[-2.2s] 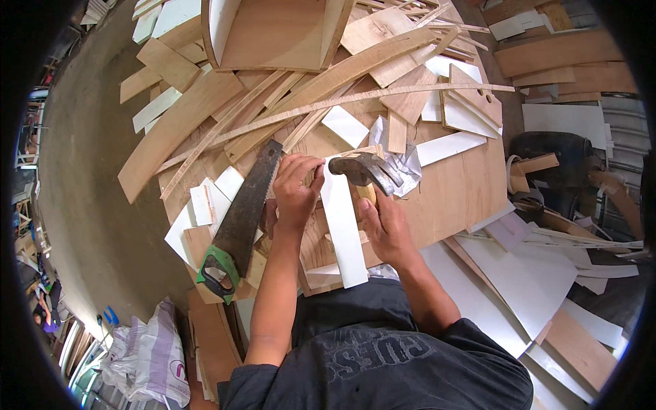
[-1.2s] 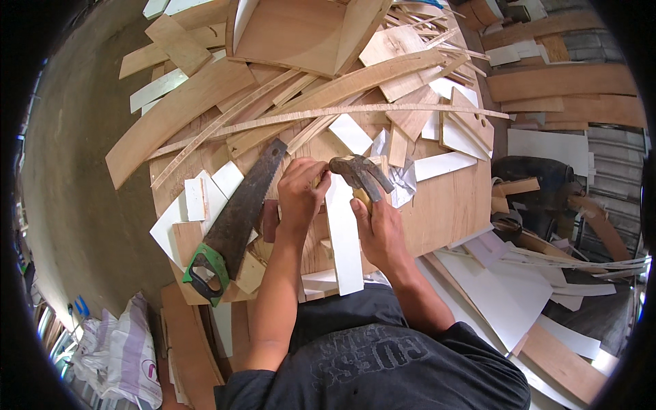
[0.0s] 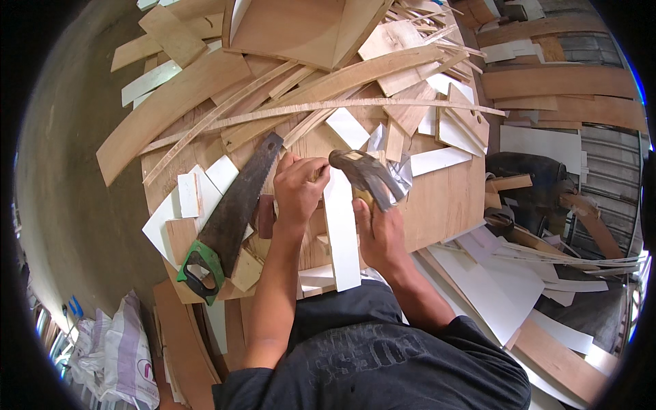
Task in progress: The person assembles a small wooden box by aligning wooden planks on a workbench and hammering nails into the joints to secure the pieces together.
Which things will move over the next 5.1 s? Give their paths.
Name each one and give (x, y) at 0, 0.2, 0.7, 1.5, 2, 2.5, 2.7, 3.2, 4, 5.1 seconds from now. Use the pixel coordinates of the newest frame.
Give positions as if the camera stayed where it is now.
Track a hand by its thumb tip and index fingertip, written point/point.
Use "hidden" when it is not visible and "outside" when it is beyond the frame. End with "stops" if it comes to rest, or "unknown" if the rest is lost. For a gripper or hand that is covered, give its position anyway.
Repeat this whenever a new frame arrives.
claw hammer with wooden handle: (363, 174) (357, 177) (356, 172) (362, 173) (358, 172) (359, 172) (364, 174) (368, 170) (366, 181) (370, 189)
right hand: (352, 201)/(362, 182) (349, 202)/(360, 182) (350, 202)/(359, 186) (359, 194)/(360, 199) (352, 201)/(359, 184) (349, 195)/(357, 177) (349, 200)/(359, 181) (352, 197)/(364, 179) (354, 202)/(359, 186) (352, 203)/(358, 187)

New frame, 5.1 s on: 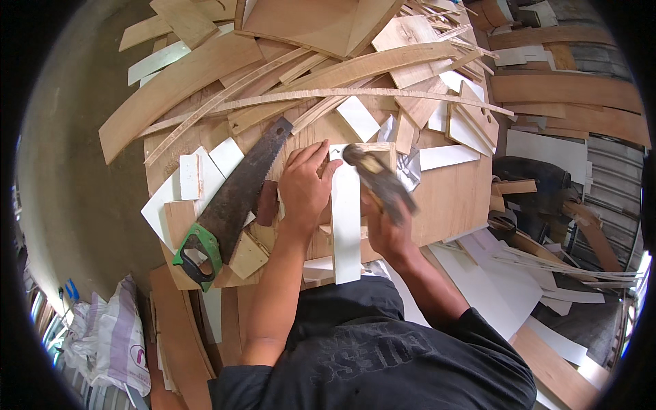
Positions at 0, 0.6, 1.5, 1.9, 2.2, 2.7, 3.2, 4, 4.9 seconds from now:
claw hammer with wooden handle: (377, 180) (382, 181) (385, 164) (367, 190) (355, 201) (352, 183) (349, 196) (353, 198) (374, 155)
small wooden box frame with long white plank: (346, 203) (346, 202) (345, 202) (349, 202) (348, 199) (346, 198) (352, 189) (349, 182) (349, 187)
left hand: (336, 163)/(325, 143) (337, 162)/(324, 145) (336, 164)/(318, 142) (367, 224)/(334, 197) (364, 227)/(330, 206) (363, 224)/(332, 200) (360, 228)/(326, 203) (360, 225)/(328, 200) (360, 215)/(325, 193)
right hand: (358, 193)/(365, 177) (360, 195)/(364, 183) (366, 185)/(372, 172) (376, 201)/(376, 176) (370, 217)/(359, 183) (370, 193)/(357, 163) (371, 193)/(355, 167) (372, 205)/(356, 182) (379, 175)/(379, 159)

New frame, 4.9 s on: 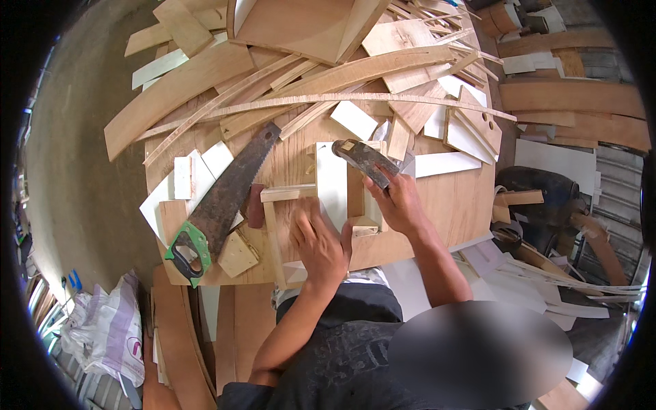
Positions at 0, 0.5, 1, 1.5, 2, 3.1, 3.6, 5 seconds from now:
claw hammer with wooden handle: (363, 161) (364, 155) (354, 152) (358, 162) (363, 154) (429, 187) (448, 201) (430, 213)
small wooden box frame with long white plank: (336, 193) (341, 188) (338, 186) (342, 188) (340, 186) (375, 210) (405, 227) (411, 230)
left hand: (347, 222)/(310, 197) (349, 190)/(309, 171) (352, 192)/(312, 172) (354, 190)/(313, 169) (351, 191)/(312, 170) (385, 223)/(352, 190) (412, 237)/(386, 216) (425, 236)/(392, 214)
right hand: (367, 181)/(369, 165) (355, 179)/(361, 164) (353, 176)/(357, 165) (355, 190)/(359, 178) (352, 176)/(355, 174) (415, 209)/(425, 200) (433, 222)/(443, 204) (427, 231)/(426, 222)

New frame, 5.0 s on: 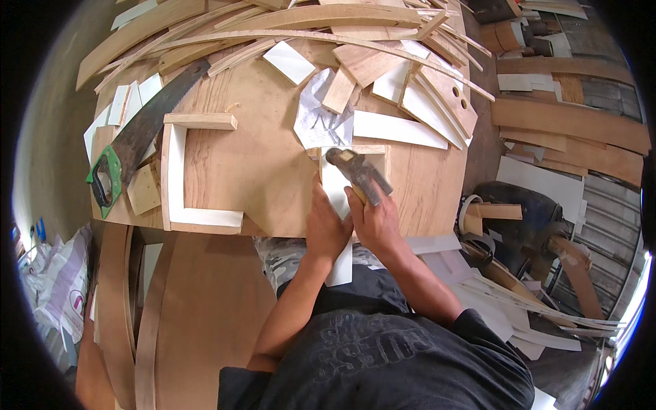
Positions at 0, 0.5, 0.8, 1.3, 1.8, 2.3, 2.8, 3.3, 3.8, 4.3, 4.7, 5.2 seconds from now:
claw hammer with wooden handle: (359, 172) (378, 167) (403, 172) (435, 196) (450, 180) (434, 147) (412, 151) (411, 137) (412, 145) (422, 147) (406, 164) (340, 167)
small wooden box frame with long white plank: (338, 197) (340, 193) (341, 196) (386, 195) (408, 186) (384, 160) (384, 158) (386, 158) (389, 158) (389, 161) (328, 174) (266, 180)
left hand: (357, 209)/(316, 174) (357, 207)/(315, 172) (346, 192)/(299, 169) (397, 189)/(378, 173) (422, 173)/(404, 151) (393, 151)/(361, 123) (395, 154)/(360, 117) (399, 152)/(364, 117) (401, 151)/(365, 115) (397, 153)/(364, 120) (335, 164)/(306, 140) (271, 164)/(260, 157)
right hand: (353, 195)/(354, 184) (361, 187)/(367, 173) (379, 187)/(399, 173) (415, 205)/(427, 197) (432, 191)/(443, 183) (420, 163)/(431, 154) (408, 168)/(409, 154) (408, 156)/(405, 150) (404, 160)/(404, 151) (412, 158)/(414, 148) (383, 179)/(398, 163) (316, 190)/(336, 178)

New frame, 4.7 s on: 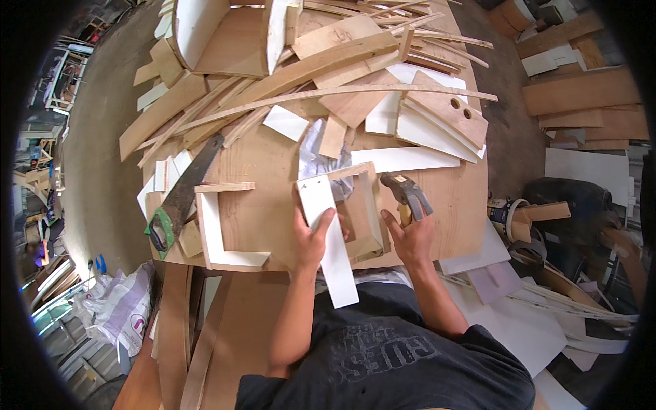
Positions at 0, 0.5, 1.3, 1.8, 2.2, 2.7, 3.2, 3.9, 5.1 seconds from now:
claw hammer with wooden handle: (406, 196) (349, 207) (291, 221) (281, 204) (277, 215) (304, 187) (294, 180) (298, 212) (287, 212)
small wooden box frame with long white plank: (330, 217) (285, 226) (294, 224) (293, 218) (292, 219) (295, 216) (293, 214) (297, 219) (299, 222)
left hand: (332, 209)/(310, 190) (282, 215)/(277, 208) (288, 227)/(285, 221) (289, 226)/(284, 220) (286, 226)/(282, 220) (290, 220)/(288, 228) (289, 220)/(288, 226) (293, 225)/(291, 228) (293, 232)/(291, 228)
right hand: (384, 214)/(399, 196) (330, 229)/(347, 217) (299, 232)/(302, 211) (295, 220)/(297, 199) (288, 222)/(291, 198) (297, 207)/(304, 201) (291, 205)/(296, 201) (299, 224)/(305, 209) (311, 224)/(289, 201)

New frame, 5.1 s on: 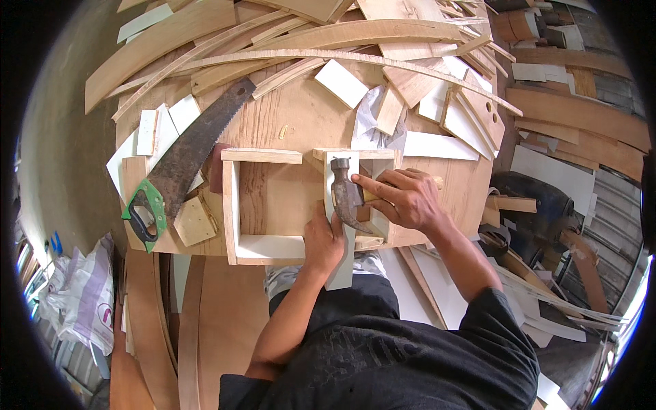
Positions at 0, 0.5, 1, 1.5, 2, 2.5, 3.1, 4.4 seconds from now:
claw hammer with wooden handle: (347, 194) (347, 202) (358, 197) (386, 170) (381, 168) (379, 185) (375, 185) (381, 195)
left hand: (337, 214)/(332, 208) (341, 216)/(332, 204) (338, 202)/(330, 204) (341, 200)/(332, 205) (343, 209)/(334, 213) (350, 217)/(342, 221) (353, 216)/(345, 217) (352, 215)/(346, 215)
right hand: (373, 208)/(356, 181) (372, 203)/(353, 185) (373, 205)/(365, 169) (376, 190)/(372, 182) (373, 186)/(371, 177) (375, 207)/(375, 193) (366, 209)/(366, 200) (368, 217)/(369, 200)

